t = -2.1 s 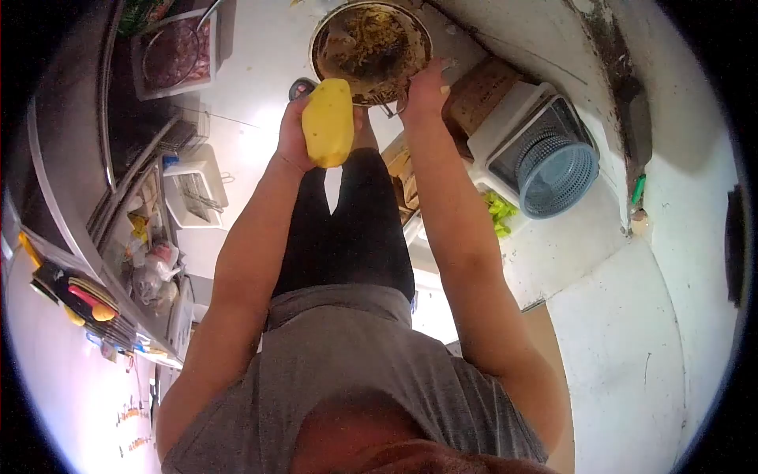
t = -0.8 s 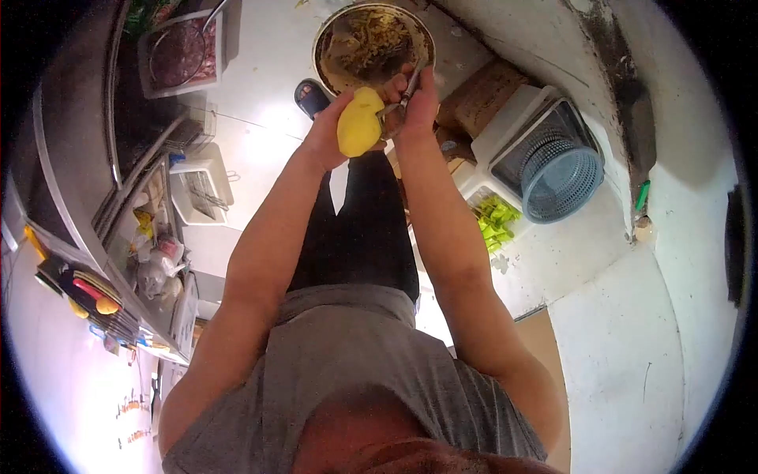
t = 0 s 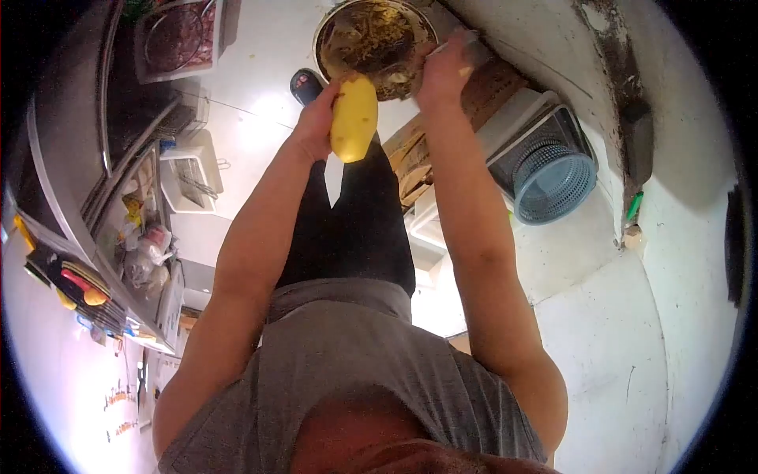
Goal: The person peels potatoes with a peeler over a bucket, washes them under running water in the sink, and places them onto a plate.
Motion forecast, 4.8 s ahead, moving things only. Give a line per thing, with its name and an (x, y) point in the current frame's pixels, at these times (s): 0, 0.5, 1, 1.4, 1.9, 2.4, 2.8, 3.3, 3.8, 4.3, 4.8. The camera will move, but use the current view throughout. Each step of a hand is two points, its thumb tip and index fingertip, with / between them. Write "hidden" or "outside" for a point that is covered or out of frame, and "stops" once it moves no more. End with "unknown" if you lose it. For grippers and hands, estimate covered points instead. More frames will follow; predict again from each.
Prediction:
peeled yellow potato: (353, 117) (356, 115) (359, 126) (358, 125) (351, 127) stops
metal peeler: (429, 57) (412, 70) (431, 48) (427, 52) (426, 55) (395, 75) (406, 72) (394, 87) (408, 79) (395, 91) (418, 75)
left hand: (340, 82)/(363, 88) (361, 112)/(358, 85) (369, 128)/(364, 106) (370, 131)/(357, 104) (360, 133)/(351, 103) (360, 119)/(356, 98) (348, 123)/(357, 107) (358, 115)/(362, 99) (362, 128)/(359, 106) (359, 123)/(362, 104) (355, 123)/(365, 107)
right hand: (458, 37)/(442, 41) (442, 44)/(428, 47) (446, 21)/(434, 31) (448, 29)/(437, 38) (444, 43)/(438, 34) (429, 43)/(417, 46) (430, 39)/(422, 42) (430, 51)/(416, 55) (431, 42)/(421, 45) (421, 50)/(409, 58) (442, 58)/(435, 62)

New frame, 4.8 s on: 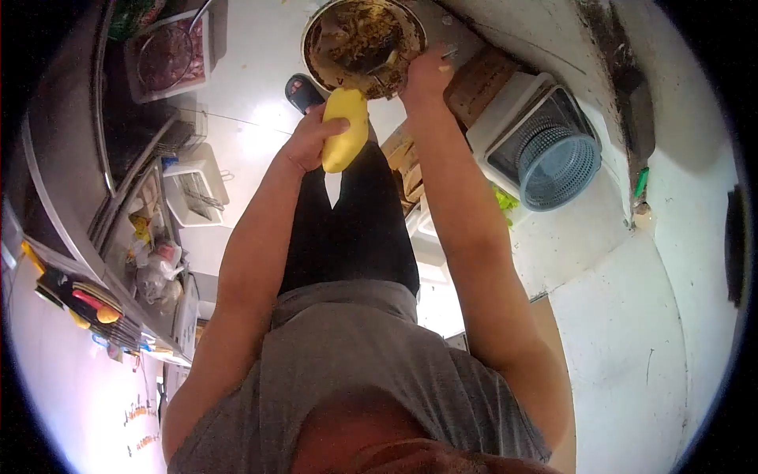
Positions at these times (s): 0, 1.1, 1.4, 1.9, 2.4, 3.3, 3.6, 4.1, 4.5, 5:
peeled yellow potato: (345, 129) (343, 134) (343, 133) (337, 133) (333, 130) (344, 125) (340, 117) (345, 110) (342, 109) (328, 114)
metal peeler: (406, 68) (401, 85) (402, 89) (420, 64) (408, 62) (400, 69) (389, 81) (389, 78) (398, 72) (384, 76)
left hand: (345, 122)/(355, 105) (327, 107)/(353, 107) (327, 102)/(360, 104) (324, 103)/(358, 108) (307, 101)/(350, 104) (349, 131)/(355, 97) (350, 137)/(343, 91) (353, 135)/(346, 90) (349, 133)/(342, 86) (330, 126)/(331, 85)
right hand: (428, 48)/(422, 53) (427, 47)/(412, 50) (435, 51)/(419, 53) (455, 44)/(436, 49) (445, 47)/(430, 46) (413, 41)/(404, 47) (407, 34)/(395, 45) (423, 41)/(408, 41) (400, 46)/(397, 45) (409, 38)/(394, 47)

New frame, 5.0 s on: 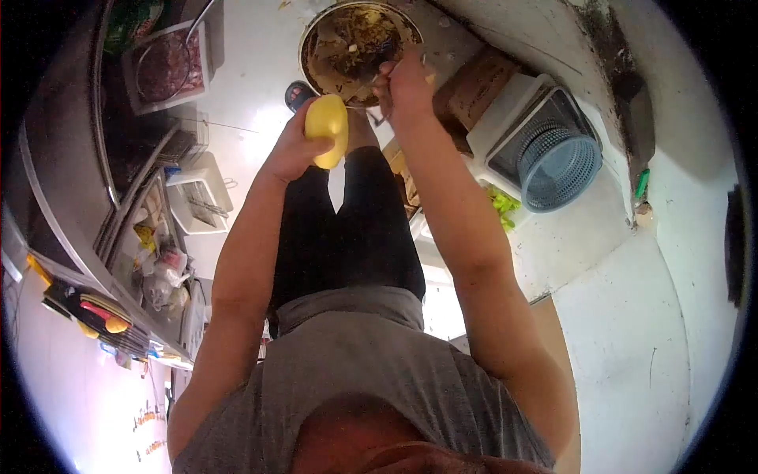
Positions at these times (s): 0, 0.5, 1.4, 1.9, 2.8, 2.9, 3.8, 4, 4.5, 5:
peeled yellow potato: (327, 129) (336, 133) (319, 134) (328, 147) (341, 142) (335, 145) (366, 152) (365, 140) (218, 211) (183, 333)
metal peeler: (381, 88) (366, 90) (387, 95) (381, 76) (381, 81) (393, 69) (397, 41) (432, 36) (554, 122) (504, 165)
left hand: (330, 142)/(329, 99) (342, 148)/(340, 104) (304, 130)/(329, 108) (318, 139)/(337, 118) (349, 148)/(343, 113) (340, 145)/(339, 114) (369, 174)/(381, 106) (369, 164)/(375, 108) (179, 201)/(217, 171) (152, 348)/(155, 308)
right hand: (406, 48)/(391, 59) (385, 47)/(379, 56) (412, 50)/(400, 58) (394, 46)/(387, 51) (399, 42)/(392, 57) (414, 35)/(411, 45) (385, 48)/(414, 42) (416, 53)/(448, 54) (618, 119)/(588, 108) (476, 168)/(509, 102)

